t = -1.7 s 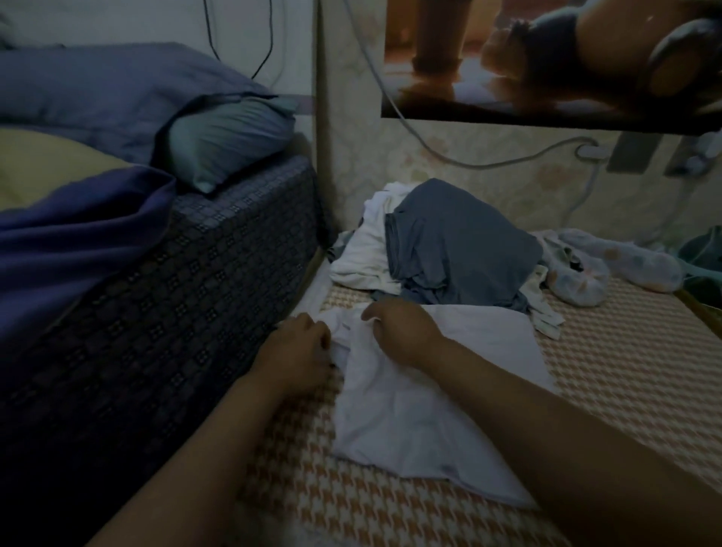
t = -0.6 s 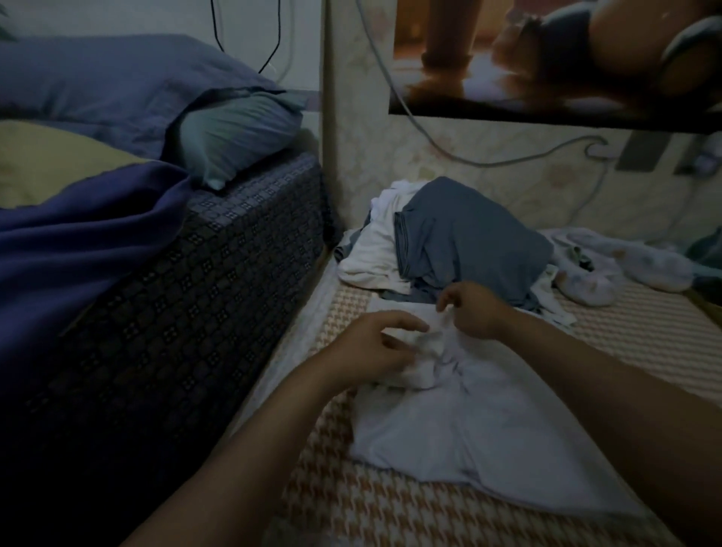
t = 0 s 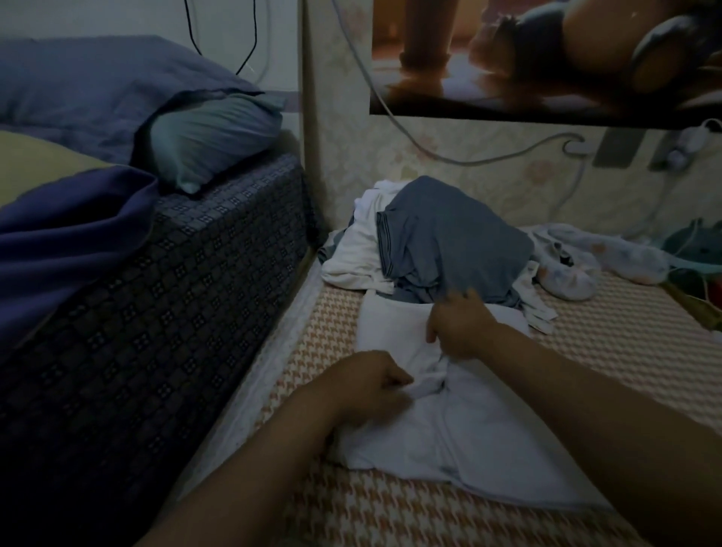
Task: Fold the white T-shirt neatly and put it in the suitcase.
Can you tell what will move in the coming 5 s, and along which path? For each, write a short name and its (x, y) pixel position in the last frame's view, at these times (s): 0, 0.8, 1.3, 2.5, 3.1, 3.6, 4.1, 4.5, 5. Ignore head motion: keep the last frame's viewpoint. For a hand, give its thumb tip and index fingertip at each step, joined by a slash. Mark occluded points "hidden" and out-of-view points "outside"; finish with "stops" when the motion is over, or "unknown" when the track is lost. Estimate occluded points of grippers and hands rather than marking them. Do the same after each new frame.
white T-shirt: (451, 406) (442, 409) (511, 402) (503, 407) (526, 395) (532, 379) (528, 386) (514, 370) (510, 374)
left hand: (407, 391)/(413, 386) (363, 370)/(349, 370) (525, 381)/(513, 368) (497, 358)/(482, 319) (541, 492)/(523, 399) (509, 435)/(502, 438) (515, 374)/(523, 355) (529, 426)/(516, 367) (494, 419)/(493, 355)
right hand: (442, 329)/(429, 331) (380, 330)/(360, 326) (520, 315)/(505, 312) (528, 352)/(525, 332) (564, 429)/(541, 393) (565, 441)/(555, 434) (553, 367)/(559, 359) (537, 406)/(524, 375) (533, 411)/(520, 370)

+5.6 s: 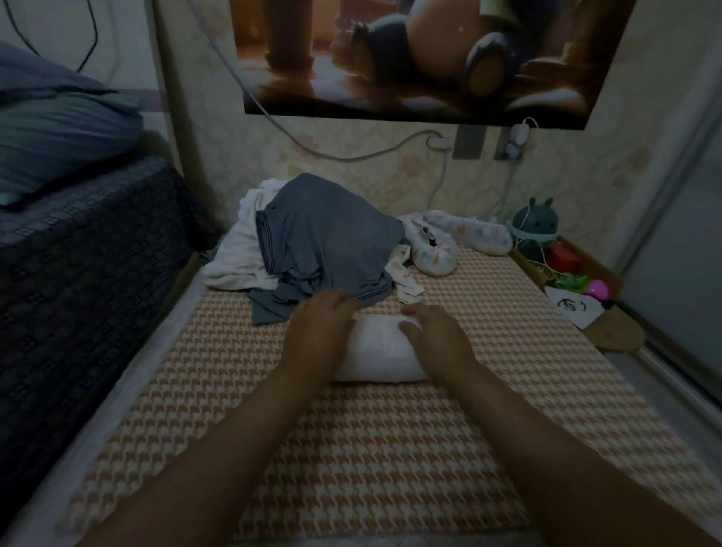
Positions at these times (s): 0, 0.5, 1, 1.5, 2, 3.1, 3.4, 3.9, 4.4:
white T-shirt: (378, 348) (373, 347) (373, 346) (366, 351) (341, 358) (473, 451) (516, 457) outside outside
left hand: (355, 319)/(359, 302) (345, 372)/(345, 312) (355, 360)/(344, 311) (357, 353)/(352, 317) (345, 320)/(336, 316) (456, 464)/(450, 386) (486, 454)/(486, 400) outside outside
right hand: (404, 322)/(405, 310) (396, 365)/(398, 321) (400, 367)/(399, 317) (377, 334)/(394, 336) (365, 351)/(365, 332) (442, 458)/(460, 365) (485, 438)/(482, 405) outside outside

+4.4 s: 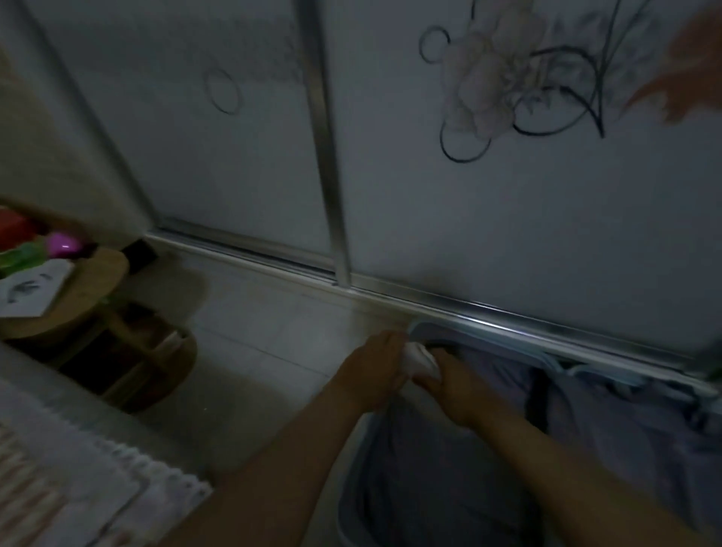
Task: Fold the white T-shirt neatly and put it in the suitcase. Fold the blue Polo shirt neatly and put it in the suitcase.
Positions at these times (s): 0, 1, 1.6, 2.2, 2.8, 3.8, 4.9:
white T-shirt: (420, 361) (423, 365) (425, 365) (406, 374) hidden hidden hidden
left hand: (412, 372)/(403, 338) (405, 398)/(391, 357) (409, 379)/(391, 358) (192, 315)/(190, 313) unknown
right hand: (410, 377)/(417, 359) (404, 391)/(432, 353) (409, 385)/(431, 351) (216, 321)/(214, 313) unknown

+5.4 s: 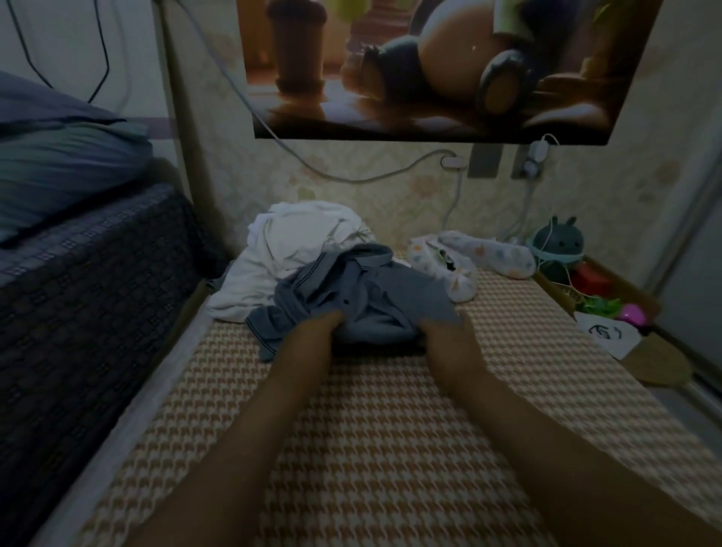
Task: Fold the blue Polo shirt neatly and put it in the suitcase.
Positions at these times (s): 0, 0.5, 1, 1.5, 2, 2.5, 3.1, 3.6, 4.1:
blue polo shirt: (359, 302) (363, 408) (374, 379) (374, 374) (391, 402) (382, 382) (374, 402) (373, 487) (388, 437)
left hand: (326, 336)/(343, 330) (288, 399)/(301, 374) (365, 395)/(370, 375) (347, 420)/(350, 388) (398, 459)/(369, 447) (313, 336)/(334, 337) (366, 455)/(387, 403) (383, 408)/(397, 422) (412, 356)/(407, 336)
right hand: (429, 334)/(421, 337) (404, 418)/(396, 406) (476, 358)/(478, 340) (419, 388)/(409, 388) (462, 369)/(452, 357) (453, 361)/(434, 364) (438, 380)/(421, 379) (474, 365)/(448, 362) (475, 350)/(471, 350)

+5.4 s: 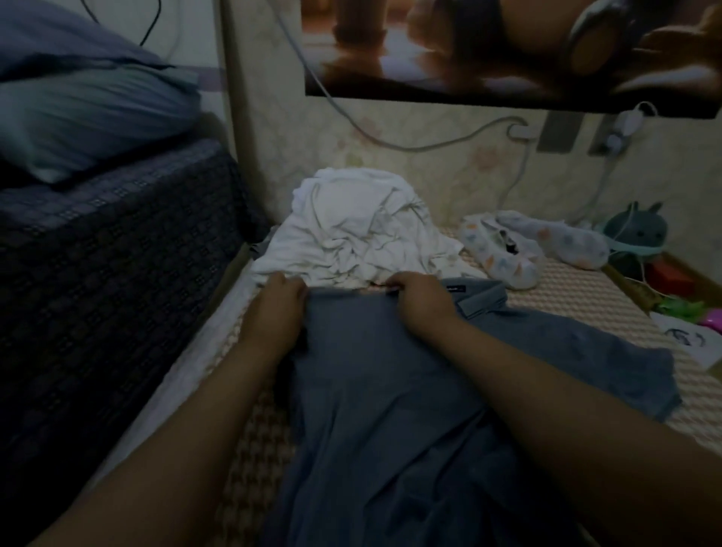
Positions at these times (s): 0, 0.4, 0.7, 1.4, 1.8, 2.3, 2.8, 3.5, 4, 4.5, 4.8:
blue polo shirt: (417, 406) (412, 400) (432, 412) (483, 468) (502, 492) (486, 518) (472, 484) (488, 481) (469, 422) (477, 411) (465, 412)
left hand: (299, 288)/(298, 304) (346, 308)/(345, 302) (362, 326)/(359, 315) (506, 475)/(500, 490) outside outside (434, 452)/(457, 447) (556, 480)/(535, 438) (481, 313)/(473, 300) (503, 294)/(509, 268) (408, 285)/(415, 274)
right hand: (403, 292)/(385, 281) (387, 315)/(379, 275) (434, 319)/(415, 296) (629, 478)/(659, 505) (602, 508)/(590, 533) outside/(560, 535) (610, 416)/(587, 428) (622, 443)/(604, 436) (599, 352)/(605, 359) (603, 330)/(598, 309) (480, 306)/(470, 306)

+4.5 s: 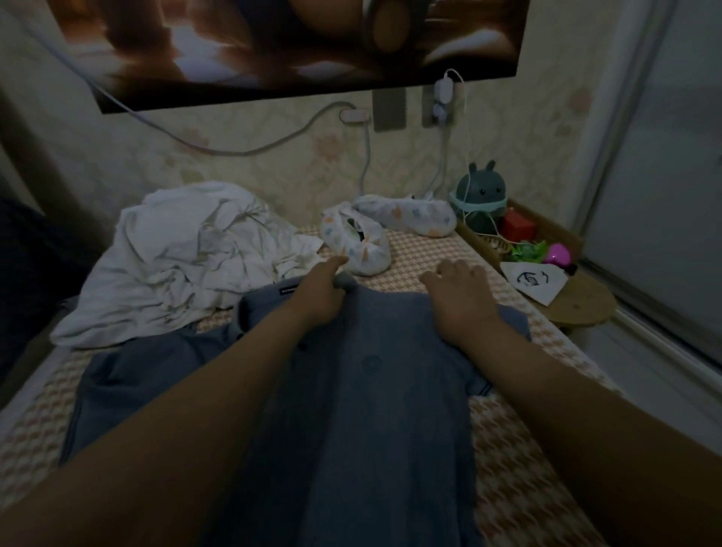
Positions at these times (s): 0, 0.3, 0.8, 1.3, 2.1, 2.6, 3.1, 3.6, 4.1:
blue polo shirt: (333, 417) (315, 425) (289, 424) (286, 422) (256, 514) outside outside (260, 503) (267, 405)
left hand: (340, 288)/(343, 259) (234, 305)/(241, 292) (162, 330)/(154, 335) (121, 367)/(93, 381) (104, 537)/outside outside outside (117, 464)/(147, 443) (222, 462)/(253, 397)
right hand: (432, 299)/(427, 279) (311, 309)/(305, 310) (200, 333)/(229, 335) (215, 325)/(218, 319) (180, 509)/(186, 457) outside/(203, 491) outside (326, 456)/(344, 454) (335, 466)/(276, 416)

